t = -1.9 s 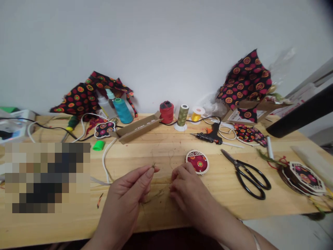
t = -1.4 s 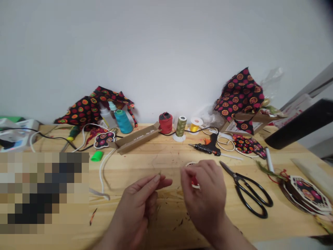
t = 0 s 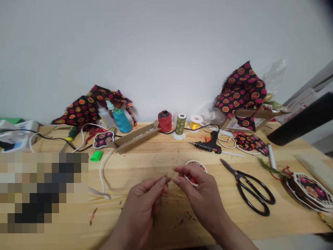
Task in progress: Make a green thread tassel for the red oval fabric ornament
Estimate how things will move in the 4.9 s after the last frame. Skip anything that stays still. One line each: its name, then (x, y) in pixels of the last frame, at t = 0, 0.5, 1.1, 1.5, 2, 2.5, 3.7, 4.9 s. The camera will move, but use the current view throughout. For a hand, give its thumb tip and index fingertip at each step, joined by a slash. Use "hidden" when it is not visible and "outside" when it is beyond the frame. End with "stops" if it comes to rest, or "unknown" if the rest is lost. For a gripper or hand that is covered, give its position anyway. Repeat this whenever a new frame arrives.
green thread bundle (tassel): (167, 179) (167, 182) (170, 184) (172, 185) (171, 190) (174, 186) (170, 182) (169, 180)
left hand: (168, 178)/(168, 190) (170, 181)/(175, 186) (172, 184)/(173, 199) (174, 185)/(173, 203) (172, 189)/(176, 201) (172, 184)/(179, 187) (169, 182)/(173, 186) (170, 185)/(174, 190)
right hand: (176, 176)/(174, 171) (168, 191)/(168, 196) (175, 175)/(171, 175) (170, 189)/(166, 181) (171, 186)/(175, 192) (176, 177)/(181, 183) (176, 176)/(172, 182) (173, 174)/(168, 172)

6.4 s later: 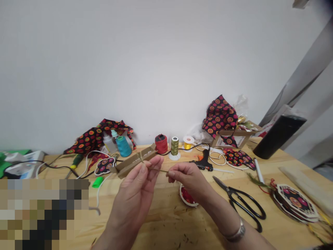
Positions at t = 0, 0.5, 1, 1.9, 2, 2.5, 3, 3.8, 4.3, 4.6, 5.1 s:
green thread bundle (tassel): (160, 171) (156, 176) (154, 188) (157, 187) (157, 187) (164, 191) (177, 220) (173, 207) (174, 206) (169, 204) (167, 200)
left hand: (147, 162)/(152, 163) (138, 175)/(141, 181) (136, 193)/(136, 203) (153, 179)/(156, 173) (148, 179)/(153, 178) (151, 188)/(151, 195) unknown
right hand: (168, 173)/(169, 180) (174, 168)/(174, 173) (176, 168)/(177, 174) (158, 192)/(161, 203) (165, 189)/(165, 198) (185, 178)/(187, 185) (179, 197)/(182, 205) (176, 203)/(179, 212) (179, 189)/(177, 191) (224, 189)/(219, 186) (248, 208)/(243, 203)

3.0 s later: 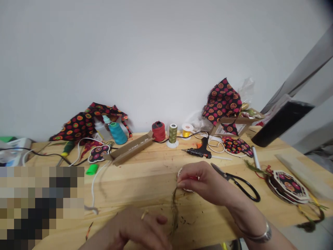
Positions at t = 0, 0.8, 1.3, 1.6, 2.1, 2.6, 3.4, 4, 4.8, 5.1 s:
green thread bundle (tassel): (174, 207) (170, 194) (171, 193) (165, 191) (163, 187) (163, 187) (166, 192) (166, 193) (158, 223) (155, 220)
black scissors: (237, 183) (237, 183) (237, 183) (237, 183) (233, 184) (199, 211) (188, 211) (188, 211) (191, 215) (221, 189)
right hand: (176, 184)/(180, 192) (173, 190)/(176, 198) (177, 176)/(175, 178) (221, 176)/(217, 172) (242, 192)/(238, 187) (205, 247)/(193, 227) (183, 238)/(187, 238) (188, 223)/(187, 234) (188, 240)/(190, 235) (221, 195)/(226, 196)

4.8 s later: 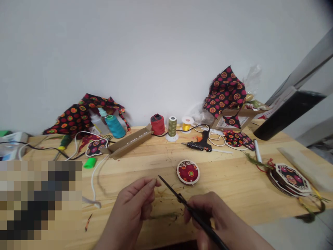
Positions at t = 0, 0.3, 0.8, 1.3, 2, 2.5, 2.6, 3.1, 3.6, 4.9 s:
green thread bundle (tassel): (156, 216) (152, 214) (152, 214) (149, 218) (152, 209) (152, 203) (152, 203) (160, 206) stops
black scissors: (189, 210) (221, 182) (233, 180) stops
single green thread strand: hidden hidden hidden hidden (156, 183) (162, 183) (163, 182) (163, 173) (171, 164) (163, 170)
left hand: (157, 180)/(159, 185) (149, 176)/(152, 179) (148, 176)/(151, 180) (147, 179)/(149, 184) (150, 170)/(157, 174) (146, 169)/(153, 172) (146, 171)/(153, 175) (161, 184)/(168, 195) stops
right hand: (186, 233)/(189, 228) (221, 188)/(226, 189) (217, 177)/(214, 174) (170, 182)/(169, 187) (167, 187)/(165, 198) (174, 184)/(173, 194) (176, 182)/(172, 191) (166, 173)/(163, 170) (186, 150)/(192, 161) (173, 159)/(175, 166)

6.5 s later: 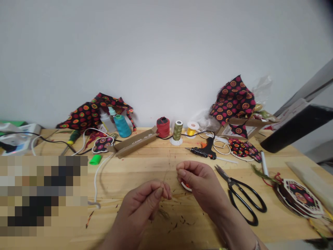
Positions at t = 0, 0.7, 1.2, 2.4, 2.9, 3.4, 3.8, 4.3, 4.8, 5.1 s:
green thread bundle (tassel): (162, 212) (164, 213) (158, 211) (162, 212) (162, 212) (164, 183) stops
single green thread strand: (168, 173) (168, 178) (166, 194) (167, 176) (167, 179) hidden hidden hidden hidden hidden
left hand: (163, 188)/(168, 198) (166, 190)/(171, 202) (159, 175)/(165, 177) (168, 181)/(168, 187) (167, 178)/(169, 186) (168, 181)/(170, 191) (170, 182)/(169, 193) (168, 182)/(172, 191) (166, 181)/(175, 185) (167, 181)/(175, 187)
right hand: (176, 171)/(176, 171) (170, 175)/(168, 172) (166, 198)/(169, 199) (172, 168)/(167, 173) (170, 180)/(171, 184) (166, 181)/(167, 188) (165, 183)/(163, 169) (168, 181)/(167, 185) (171, 177)/(169, 185) (172, 176)/(170, 184)

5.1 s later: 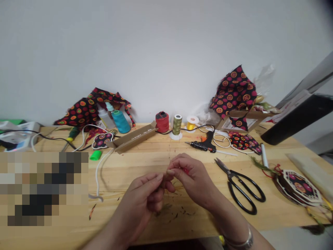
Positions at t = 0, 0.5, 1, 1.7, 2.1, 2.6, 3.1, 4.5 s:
green thread bundle (tassel): (166, 176) (166, 177) (166, 177) (165, 179) (165, 179) (167, 179) (163, 186) (158, 176)
left hand: (166, 174)/(174, 179) (168, 177)/(171, 185) (169, 177)/(170, 186) (169, 177)/(169, 187) (168, 178)/(170, 186) (170, 180)/(172, 188) (166, 173)/(167, 177) (141, 191)/(144, 204)
right hand: (171, 169)/(169, 177) (170, 169)/(169, 177) (169, 170)/(168, 175) (165, 179)/(164, 174) (166, 174)/(169, 181) (167, 172)/(169, 178) (171, 161)/(163, 155) (173, 154)/(171, 159)

